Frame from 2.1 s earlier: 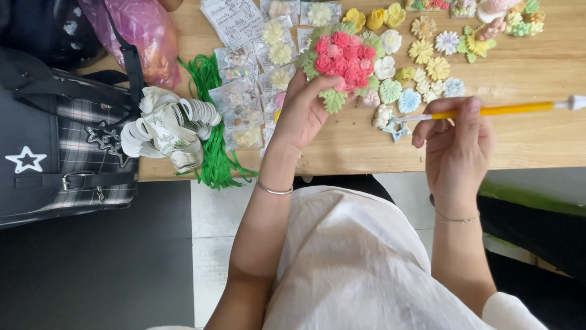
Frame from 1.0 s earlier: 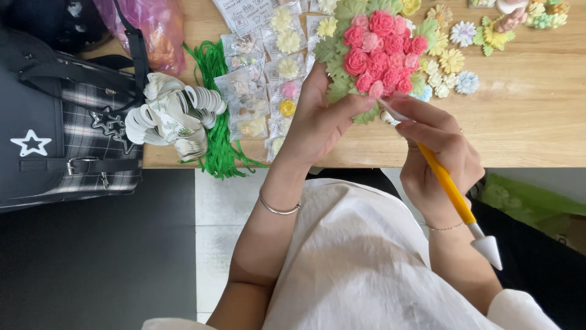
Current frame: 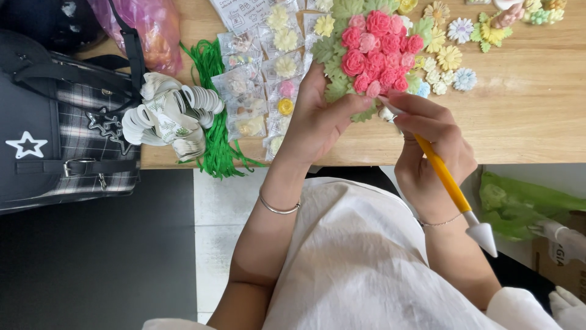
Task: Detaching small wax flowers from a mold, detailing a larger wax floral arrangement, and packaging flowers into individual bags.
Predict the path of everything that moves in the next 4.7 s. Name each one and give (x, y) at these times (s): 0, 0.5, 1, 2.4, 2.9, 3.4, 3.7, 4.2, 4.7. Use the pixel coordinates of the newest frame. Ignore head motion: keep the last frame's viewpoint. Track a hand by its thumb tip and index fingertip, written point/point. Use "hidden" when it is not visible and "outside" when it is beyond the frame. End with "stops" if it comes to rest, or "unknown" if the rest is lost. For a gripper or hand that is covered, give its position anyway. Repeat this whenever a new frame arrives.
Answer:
yellow sculpting tool with white tips: (440, 172) (442, 171) (440, 169) (433, 168) (475, 166) (458, 162) (452, 161) (458, 175) (448, 168)
left hand: (364, 98)/(357, 59) (364, 99)/(356, 57) (363, 98)/(357, 55) (365, 100)/(360, 54) (362, 96)/(357, 57) (362, 97)/(356, 51) (358, 96)/(355, 53) (360, 93)/(362, 54) (361, 98)/(362, 47)
right hand: (405, 112)/(409, 121) (409, 113)/(410, 122) (406, 113)/(409, 118) (401, 113)/(405, 121) (411, 113)/(432, 117) (398, 110)/(418, 113) (397, 117)/(415, 122) (415, 112)/(421, 117) (409, 111)/(411, 117)

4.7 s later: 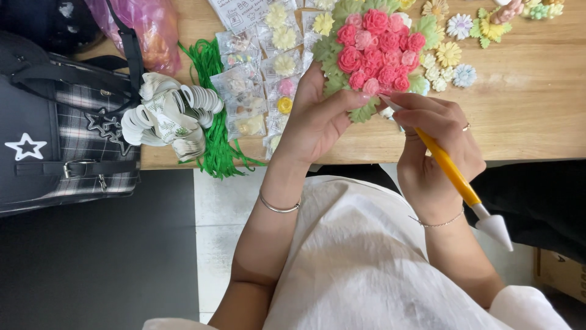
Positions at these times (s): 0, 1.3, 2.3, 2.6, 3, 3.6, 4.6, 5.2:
pink rose wax arrangement with green leaves: (375, 52) (370, 49) (356, 58) (384, 41) (409, 3) outside (342, 18) (289, 36)
yellow sculpting tool with white tips: (446, 166) (461, 171) (355, 153) (342, 150) (354, 119) (337, 138) stops
left hand: (359, 96)/(359, 45) (356, 94)/(350, 55) (330, 73)/(344, 56) (355, 58)/(367, 48) (374, 15)/(395, 10) (380, 11)/outside (293, 7)/(326, 7) (269, 55)/(269, 32)
right hand: (406, 109)/(408, 115) (406, 112)/(421, 118) (362, 141)/(359, 131) (349, 140)/(351, 128) (361, 132)/(355, 119) (441, 41)/(417, 41) (356, 66)/(353, 66) (337, 106)/(344, 107)

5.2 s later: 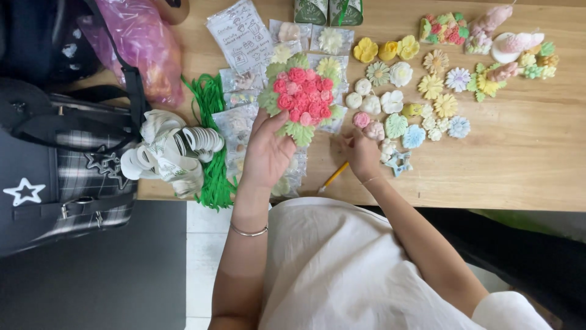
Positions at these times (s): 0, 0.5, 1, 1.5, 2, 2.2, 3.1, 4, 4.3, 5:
pink rose wax arrangement with green leaves: (303, 96) (338, 102) (355, 97) (365, 85) (383, 76) (390, 77) (396, 79) (395, 84) stops
small green wax leaf piece: hidden hidden hidden (383, 128) (408, 119) (412, 118) hidden hidden hidden hidden
left hand: (282, 116)/(283, 88) (327, 134)/(311, 88) (331, 123)/(331, 83) (332, 107)/(338, 69) (358, 101)/(359, 61) (365, 103)/(364, 67) (384, 112)/(382, 70) (386, 121)/(380, 76) stops
right hand: (340, 139)/(346, 139) (328, 132)/(339, 127) (331, 133)/(335, 120) (389, 131)/(386, 128) (420, 124)/(414, 115) (420, 127)/(415, 118) (424, 126)/(416, 118) (426, 126)/(419, 120) stops

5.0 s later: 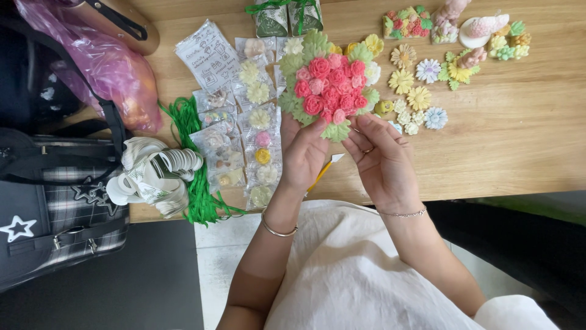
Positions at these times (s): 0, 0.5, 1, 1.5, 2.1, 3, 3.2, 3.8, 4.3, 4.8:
pink rose wax arrangement with green leaves: (331, 86) (326, 87) (330, 74) (328, 70) (331, 73) (325, 72) (324, 73) (308, 78) (303, 85) (309, 91)
left hand: (320, 122)/(308, 79) (314, 122)/(307, 83) (316, 108)/(311, 76) (312, 103)/(309, 69) (317, 111)/(311, 79) (307, 109)/(305, 70) (306, 109)/(304, 75) (291, 105)/(286, 77) (282, 105)/(280, 77) (287, 101)/(289, 78)
right hand: (372, 123)/(365, 117) (369, 124)/(365, 118) (372, 115)/(365, 110) (373, 112)/(366, 106) (376, 112)/(370, 105) (376, 110)/(368, 103) (374, 110)/(366, 104) (331, 147)/(330, 147) (328, 166)/(320, 156) (327, 148)/(322, 139)

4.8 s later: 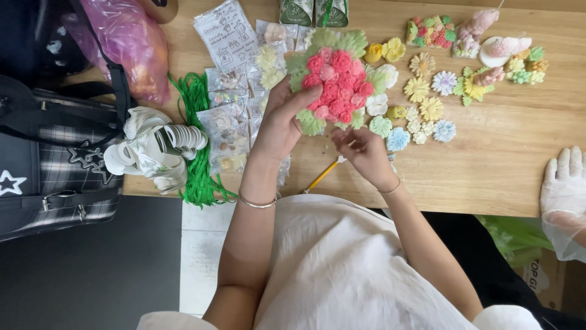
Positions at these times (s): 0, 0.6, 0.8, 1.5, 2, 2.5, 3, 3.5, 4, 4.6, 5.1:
pink rose wax arrangement with green leaves: (336, 85) (349, 73) (349, 68) (377, 70) (385, 76) (385, 77) (381, 77) (365, 57) (401, 75) (407, 84) (406, 87)
yellow sculpting tool with white tips: (324, 173) (319, 168) (379, 165) (419, 212) (422, 203) (421, 201) (416, 202) (470, 184) (450, 217) (428, 215) (429, 217)
left hand: (312, 93)/(317, 68) (302, 68)/(318, 63) (295, 60)/(331, 50) (358, 97)/(364, 58) (367, 103)/(373, 69) (368, 102)/(372, 69) (363, 101)/(367, 69) (354, 86)/(342, 38) (386, 102)/(382, 55) (387, 116)/(388, 70) (385, 117)/(386, 71)
right hand: (337, 146)/(333, 136) (332, 168)/(324, 154) (362, 149)/(376, 150) (374, 151)/(380, 145) (374, 142)/(380, 138) (373, 143)/(378, 139) (371, 143)/(376, 139) (412, 140)/(422, 130) (398, 143)/(417, 153) (379, 145)/(394, 156) (378, 147)/(392, 155)

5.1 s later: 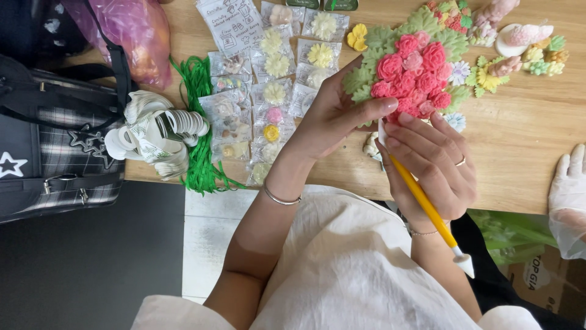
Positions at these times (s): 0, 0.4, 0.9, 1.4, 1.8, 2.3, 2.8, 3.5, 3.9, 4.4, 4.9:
left hand: (388, 107)/(390, 60) (386, 107)/(389, 65) (386, 105)/(391, 61) (378, 95)/(385, 64) (380, 95)/(388, 59) (378, 96)/(387, 60) (381, 93)/(386, 68) (387, 92)/(397, 66) stops

